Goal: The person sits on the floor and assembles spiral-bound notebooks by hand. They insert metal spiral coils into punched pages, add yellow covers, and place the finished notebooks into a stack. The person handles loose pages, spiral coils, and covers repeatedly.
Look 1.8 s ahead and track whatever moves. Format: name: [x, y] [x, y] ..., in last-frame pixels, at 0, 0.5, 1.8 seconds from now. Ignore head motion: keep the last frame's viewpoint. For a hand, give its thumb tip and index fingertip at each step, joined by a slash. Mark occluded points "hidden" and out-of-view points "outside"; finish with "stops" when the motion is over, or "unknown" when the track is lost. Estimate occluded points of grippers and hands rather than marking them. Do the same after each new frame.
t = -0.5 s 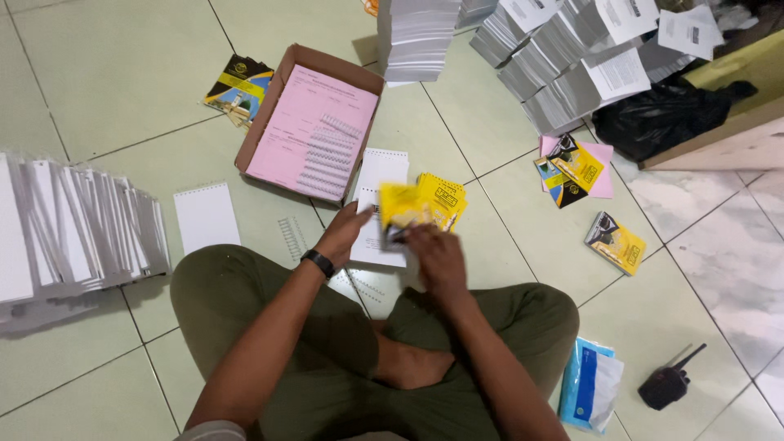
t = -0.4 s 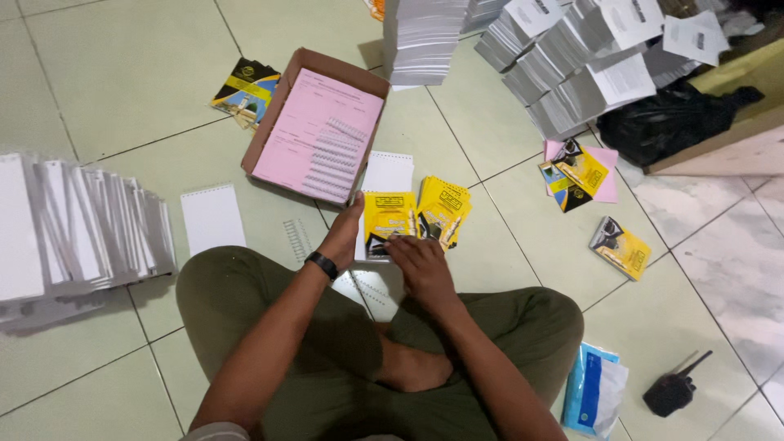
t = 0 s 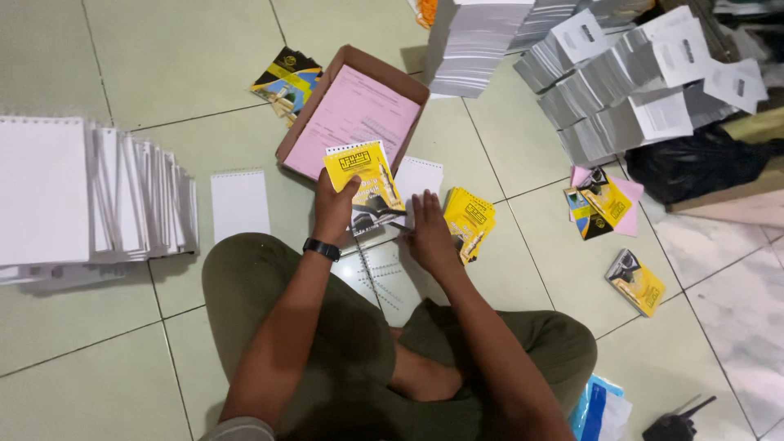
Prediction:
yellow notebook cover: [365, 185] [364, 191] [476, 231]
block of white punched pages: [365, 190] [363, 195] [477, 226]
yellow notebook cover: [468, 224] [438, 187] [475, 229]
left hand: [359, 180]/[348, 168] [356, 179]/[348, 171] [465, 226]/[463, 207]
right hand: [408, 237]/[417, 202] [440, 208]/[437, 200] [476, 238]/[480, 235]

